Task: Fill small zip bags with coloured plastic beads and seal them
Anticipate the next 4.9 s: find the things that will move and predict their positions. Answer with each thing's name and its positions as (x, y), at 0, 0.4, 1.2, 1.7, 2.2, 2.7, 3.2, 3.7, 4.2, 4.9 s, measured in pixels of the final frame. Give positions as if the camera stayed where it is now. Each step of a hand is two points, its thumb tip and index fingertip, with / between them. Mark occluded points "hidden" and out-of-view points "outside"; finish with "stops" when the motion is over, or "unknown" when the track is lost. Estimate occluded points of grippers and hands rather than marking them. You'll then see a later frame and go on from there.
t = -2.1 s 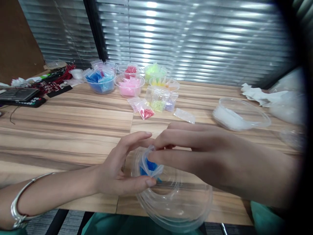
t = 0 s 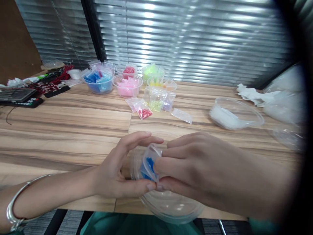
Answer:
small zip bag of blue beads: (150, 164) (149, 152) (152, 153) (152, 154) (151, 155) (150, 161) (150, 160) (150, 159) (147, 162) (156, 158)
large clear plastic bowl: (167, 180) (169, 165) (170, 171) (171, 177) (170, 172) (162, 169) (163, 168) (160, 165) (159, 164) (161, 162)
left hand: (149, 188)/(151, 135) (150, 175)/(152, 132) (146, 160)/(149, 159) (148, 162)/(151, 161) (147, 164)/(154, 156) (141, 151)/(147, 155) (141, 150)/(144, 157) (140, 148)/(143, 154) (141, 153)/(148, 153) (145, 147)/(147, 151)
right hand: (163, 174)/(165, 176) (160, 160)/(169, 164) (175, 140)/(157, 132) (176, 140)/(157, 132) (178, 142)/(157, 134) (169, 149)/(158, 150) (169, 148)/(158, 151) (163, 149)/(160, 155) (151, 153)/(151, 159) (166, 148)/(168, 150)

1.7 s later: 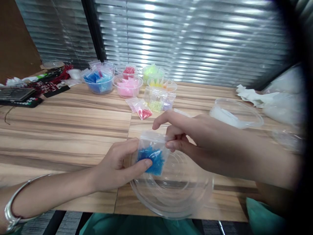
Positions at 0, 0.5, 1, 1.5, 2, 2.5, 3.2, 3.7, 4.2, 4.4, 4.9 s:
small zip bag of blue beads: (152, 155) (151, 155) (150, 161) (150, 161) (150, 159) (148, 162) (156, 159) (160, 162) (163, 171) (163, 177) (162, 178)
large clear plastic bowl: (172, 178) (170, 173) (163, 170) (163, 168) (160, 165) (159, 164) (161, 162) (162, 163) (165, 169) stops
left hand: (148, 163)/(151, 162) (147, 165)/(155, 156) (141, 152)/(147, 155) (142, 150)/(144, 157) (140, 149)/(143, 154) (141, 153)/(148, 154) (145, 147)/(147, 151) (146, 147)/(147, 153) (153, 159)/(156, 163) (158, 166)/(158, 167) (161, 168)/(157, 171)
right hand: (176, 140)/(157, 132) (178, 142)/(157, 134) (170, 149)/(158, 151) (170, 148)/(158, 151) (163, 149)/(161, 156) (151, 153)/(151, 159) (166, 148)/(168, 150) (171, 150)/(174, 153) (166, 162)/(167, 164) (163, 167)/(163, 168) (162, 168)/(165, 170)

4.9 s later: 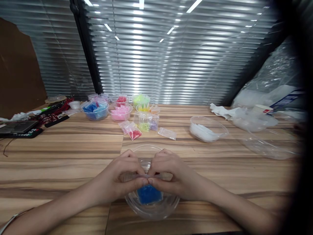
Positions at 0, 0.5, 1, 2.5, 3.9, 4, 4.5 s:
small zip bag of blue beads: (149, 191) (152, 193) (153, 194) (153, 193) (154, 196) (155, 195) (155, 193)
left hand: (147, 182)/(144, 186) (147, 183)/(145, 190) (146, 187)/(143, 194) (145, 187)/(128, 192) (146, 184)/(138, 193) stops
right hand: (148, 182)/(151, 184) (150, 185)/(157, 185) (152, 189)/(162, 189) (153, 190)/(173, 186) (153, 191)/(162, 192) (154, 191)/(162, 191) (160, 191)/(165, 189)

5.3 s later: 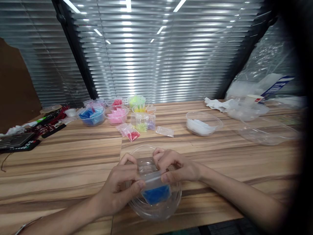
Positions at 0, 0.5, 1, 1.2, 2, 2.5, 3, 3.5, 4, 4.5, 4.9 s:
small zip bag of blue beads: (156, 189) (155, 189) (154, 189) (154, 189) (155, 188) (153, 188) (153, 187) (156, 181) (156, 176) (158, 173) (156, 172)
large clear plastic bowl: (155, 184) (154, 184) (154, 184) (154, 184) (153, 185) (152, 184) (152, 184) (150, 182) stops
left hand: (143, 182)/(139, 194) (143, 182)/(138, 194) (142, 181)/(138, 194) (142, 182)/(138, 193) (141, 181)/(136, 193) (139, 179)/(135, 190) (137, 178)/(136, 190) (135, 173)/(133, 186) (133, 173)/(130, 185) stops
right hand: (162, 187)/(171, 183) (163, 186)/(171, 183) (162, 185)/(171, 183) (163, 186)/(171, 184) (165, 183)/(172, 182) (163, 183)/(173, 183) (163, 180)/(173, 183) (164, 170)/(178, 177) (167, 160)/(176, 169) (168, 155)/(174, 165) (166, 155)/(170, 165)

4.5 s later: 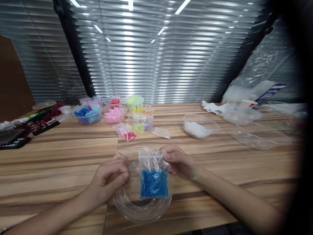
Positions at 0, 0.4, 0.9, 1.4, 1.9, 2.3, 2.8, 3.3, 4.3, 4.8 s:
small zip bag of blue beads: (154, 176) (152, 174) (142, 169) (141, 162) (140, 160) (141, 161) (141, 162) (144, 167) (147, 167) (140, 181)
left hand: (127, 173)/(124, 186) (127, 173)/(124, 186) (129, 184)/(133, 187) (131, 174)/(131, 184) (134, 176)/(128, 189) (134, 175)/(127, 188) (134, 177)/(132, 189) (136, 183)/(133, 191) (136, 181)/(132, 190) (136, 182)/(140, 188)
right hand: (165, 158)/(170, 167) (163, 157)/(166, 168) (155, 156)/(156, 167) (145, 197)/(157, 193) (145, 181)/(153, 194) (145, 179)/(157, 194) (147, 190)/(162, 191) (144, 184)/(161, 187) (148, 177)/(164, 185) (146, 207)/(156, 194)

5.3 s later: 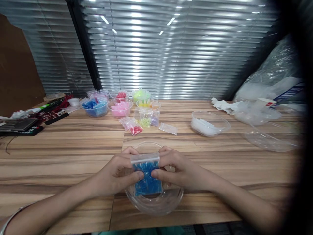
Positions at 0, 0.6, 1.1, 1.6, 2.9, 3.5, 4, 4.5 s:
small zip bag of blue beads: (147, 174) (150, 173) (148, 169) (146, 168) (160, 126) (155, 117) (160, 115) (156, 119)
large clear plastic bowl: (154, 179) (154, 178) (155, 177) (154, 176) (146, 172) stops
small zip bag of red beads: (134, 128) (134, 128) (134, 128) (134, 128) (134, 128) (134, 128) (135, 127) (140, 123)
left hand: (143, 174)/(147, 182) (143, 178)/(144, 183) (140, 179)/(136, 184) (135, 177)/(131, 177) (126, 144)/(131, 142) (138, 133)/(130, 116) (133, 131)/(136, 117) (138, 127)/(140, 112)
right hand: (150, 175)/(166, 183) (152, 168)/(167, 180) (156, 164)/(168, 177) (156, 165)/(162, 173) (165, 133)/(166, 136) (160, 120)/(160, 122) (164, 115)/(164, 120) (163, 120)/(161, 122)

